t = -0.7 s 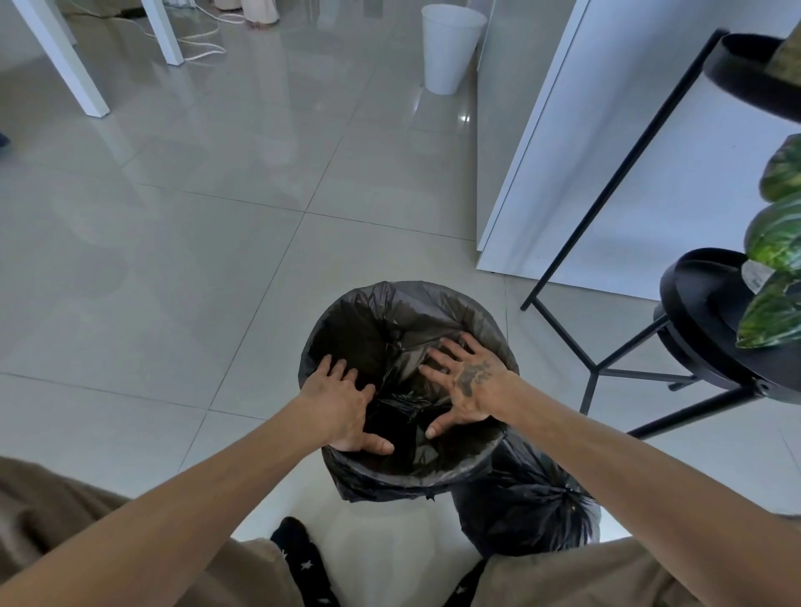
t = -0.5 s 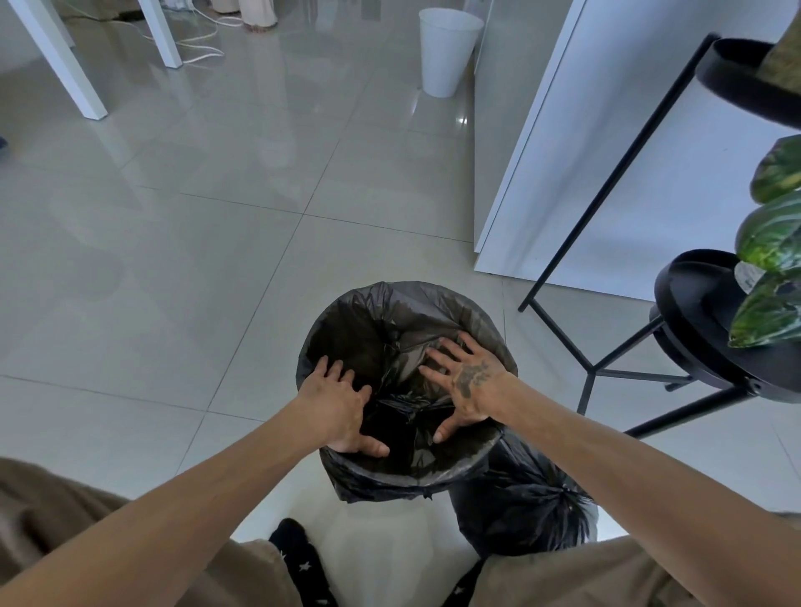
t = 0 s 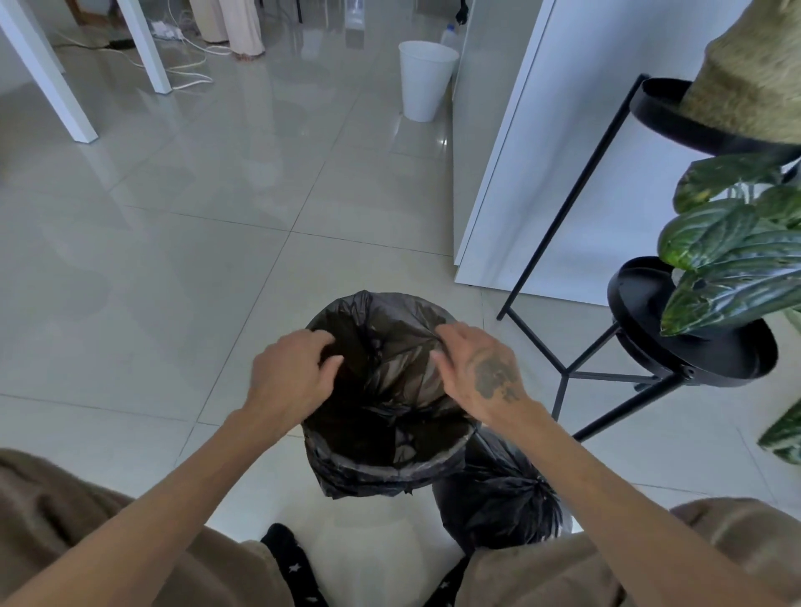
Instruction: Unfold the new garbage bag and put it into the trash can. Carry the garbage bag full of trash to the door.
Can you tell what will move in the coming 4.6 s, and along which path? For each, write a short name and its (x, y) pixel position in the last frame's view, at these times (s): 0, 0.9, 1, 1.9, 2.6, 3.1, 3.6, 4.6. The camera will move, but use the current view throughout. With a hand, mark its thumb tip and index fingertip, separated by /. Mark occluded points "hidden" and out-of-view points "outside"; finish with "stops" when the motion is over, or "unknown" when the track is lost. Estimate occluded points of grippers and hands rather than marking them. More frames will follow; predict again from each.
white trash can: (386, 400) (389, 404) (399, 377) (469, 284) (459, 277) stops
new black garbage bag liner: (386, 388) (390, 395) (400, 368) (471, 274) (467, 262) stops
full tied black garbage bag: (501, 498) (501, 498) (501, 498) (501, 498) (501, 498) (502, 477) (479, 487) outside
left hand: (341, 352)/(334, 335) (327, 395)/(321, 382) (337, 370)/(333, 357) (429, 256)/(426, 256) (494, 375)/(480, 379) (493, 489)/(487, 481) (468, 487)/(482, 439) unknown
right hand: (430, 348)/(435, 337) (456, 432)/(508, 386) (465, 407)/(516, 362) (519, 294)/(552, 274) (578, 425)/(592, 417) (627, 562)/(632, 533) (601, 507)/(611, 461) unknown

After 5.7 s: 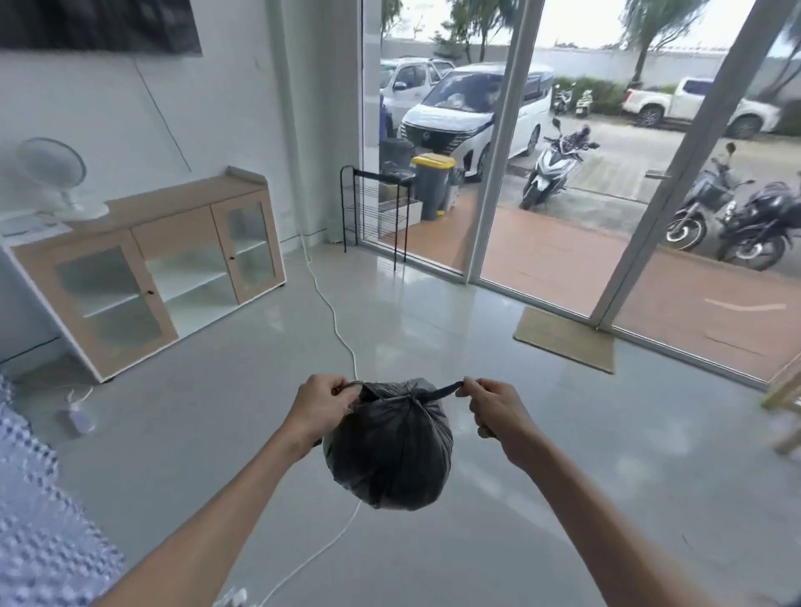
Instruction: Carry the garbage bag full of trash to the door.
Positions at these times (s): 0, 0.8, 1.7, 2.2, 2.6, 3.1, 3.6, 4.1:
full tied black garbage bag: (389, 443) (456, 300) (455, 242) (450, 239) (449, 237) (452, 250) (453, 284) (457, 293)
left hand: (357, 387)/(351, 407) (452, 229)/(447, 237) (452, 185)/(449, 189) (449, 187)/(448, 188) (447, 188)/(447, 190) (450, 199)/(449, 200) (455, 238)/(453, 238) (456, 252)/(457, 254)
right hand: (466, 380)/(457, 400) (506, 225)/(500, 234) (488, 187)/(483, 192) (479, 185)/(474, 190) (473, 183)/(468, 187) (473, 202)/(469, 204) (473, 242)/(469, 243) (473, 257)/(470, 258)

